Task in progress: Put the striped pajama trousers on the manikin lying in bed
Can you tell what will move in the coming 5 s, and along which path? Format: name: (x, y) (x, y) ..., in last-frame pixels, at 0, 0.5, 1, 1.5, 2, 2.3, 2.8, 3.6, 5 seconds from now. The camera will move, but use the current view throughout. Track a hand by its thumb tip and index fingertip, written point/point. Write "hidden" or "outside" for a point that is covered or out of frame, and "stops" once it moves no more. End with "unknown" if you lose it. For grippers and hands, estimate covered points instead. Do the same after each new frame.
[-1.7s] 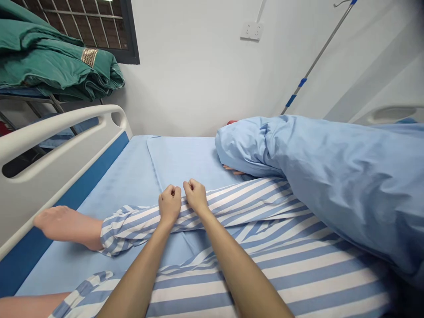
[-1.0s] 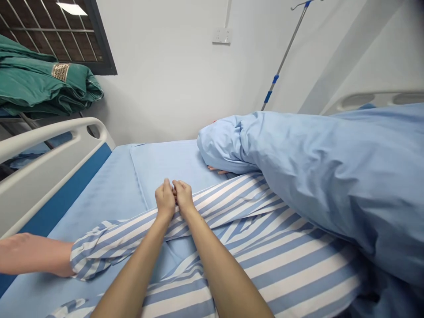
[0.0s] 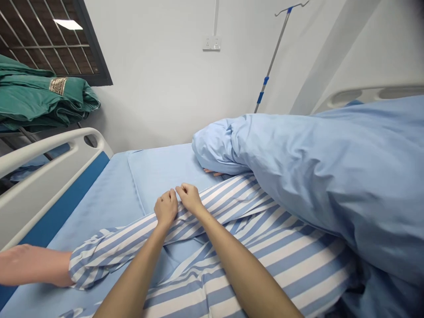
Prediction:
left hand: (172, 190)/(175, 198) (177, 180)/(179, 192) (185, 186)/(190, 194) (190, 187)/(193, 193) (197, 187)/(197, 195) (203, 171)/(206, 179) (208, 183)/(208, 184) (221, 174)/(221, 181) (217, 177)/(215, 185)
right hand: (178, 188)/(185, 196) (186, 178)/(191, 186) (189, 178)/(193, 187) (194, 170)/(201, 180) (202, 174)/(207, 184) (212, 167)/(213, 178) (210, 168)/(212, 178) (225, 165)/(223, 174) (240, 166)/(235, 173)

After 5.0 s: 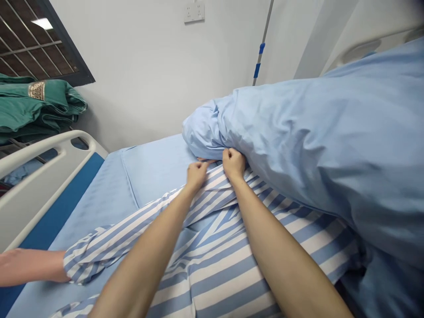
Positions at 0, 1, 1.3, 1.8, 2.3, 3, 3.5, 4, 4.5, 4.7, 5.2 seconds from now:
left hand: (202, 165)/(201, 174) (100, 219)/(99, 230) (101, 220)/(104, 228) (99, 220)/(105, 225) (92, 205)/(104, 212) (109, 207)/(119, 208) (110, 197)/(112, 207) (126, 196)/(136, 204) (128, 196)/(135, 206) (129, 196)/(134, 208) (142, 186)/(151, 195)
right hand: (227, 150)/(224, 159) (216, 156)/(218, 162) (113, 178)/(120, 189) (92, 215)/(98, 226) (103, 204)/(106, 213) (100, 204)/(105, 211) (118, 196)/(123, 208) (127, 193)/(133, 201) (140, 190)/(144, 199) (146, 189)/(151, 200) (147, 186)/(152, 194)

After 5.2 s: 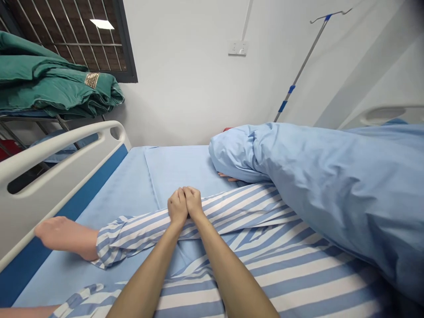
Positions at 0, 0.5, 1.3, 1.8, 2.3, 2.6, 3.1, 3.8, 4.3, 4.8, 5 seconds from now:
left hand: (181, 186)/(186, 195) (184, 189)/(189, 197) (199, 185)/(204, 195) (203, 189)/(205, 200) (221, 176)/(220, 187) (222, 182)/(224, 190) (225, 184)/(224, 193) (243, 178)/(243, 186) (197, 178)/(191, 183) (140, 206)/(134, 215) (138, 208)/(134, 217)
right hand: (186, 186)/(188, 195) (191, 179)/(196, 189) (203, 181)/(207, 190) (215, 178)/(221, 188) (222, 175)/(225, 187) (228, 170)/(231, 182) (238, 171)/(234, 181) (252, 166)/(248, 173) (254, 170)/(249, 176) (225, 174)/(223, 179) (159, 189)/(159, 198)

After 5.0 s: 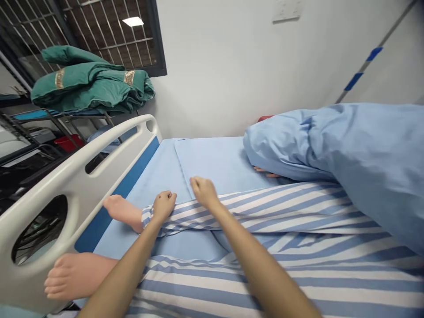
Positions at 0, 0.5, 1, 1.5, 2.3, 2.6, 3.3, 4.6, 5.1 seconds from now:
left hand: (173, 196)/(170, 203) (183, 180)/(187, 191) (190, 186)/(191, 197) (218, 183)/(220, 193) (240, 179)/(242, 189) (241, 184)/(240, 193) (268, 181)/(267, 190) (261, 190)/(258, 200) (160, 253)/(148, 270)
right hand: (193, 180)/(193, 189) (189, 182)/(190, 192) (211, 180)/(215, 193) (222, 177)/(224, 187) (245, 172)/(247, 184) (253, 172)/(260, 184) (286, 166)/(288, 178) (313, 172)/(305, 179) (302, 178)/(305, 184)

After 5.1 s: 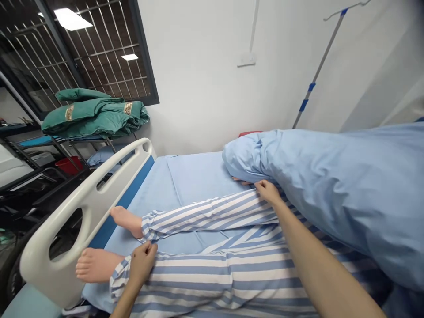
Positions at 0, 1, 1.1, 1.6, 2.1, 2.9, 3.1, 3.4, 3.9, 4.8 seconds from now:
left hand: (156, 244)/(147, 256) (152, 247)/(154, 253) (152, 246)/(153, 254) (156, 240)/(154, 254) (164, 245)/(167, 256) (169, 248)/(169, 259) (171, 242)/(169, 258) (181, 242)/(184, 253) (183, 243)/(185, 254) (194, 235)/(193, 248)
right hand: (257, 183)/(258, 187) (153, 247)/(153, 259) (153, 247)/(154, 259) (163, 236)/(165, 252) (165, 237)/(166, 253) (177, 243)/(175, 256) (177, 242)/(176, 257) (184, 238)/(183, 253) (187, 233)/(187, 249) (198, 237)/(195, 250)

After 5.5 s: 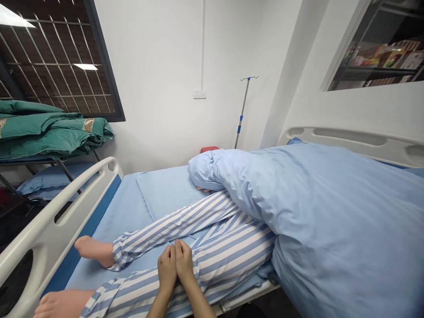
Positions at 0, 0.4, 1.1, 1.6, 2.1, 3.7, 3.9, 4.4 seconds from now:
left hand: (175, 246)/(176, 256) (174, 247)/(176, 258) (180, 243)/(183, 253) (189, 245)/(192, 256) (191, 247)/(197, 252) (204, 241)/(207, 242) (204, 237)/(208, 247) (207, 243)/(210, 252)
right hand: (176, 241)/(178, 253) (176, 238)/(177, 251) (184, 240)/(184, 252) (193, 236)/(190, 245) (191, 233)/(195, 245) (205, 228)/(207, 242) (210, 226)/(210, 240) (212, 231)/(211, 242)

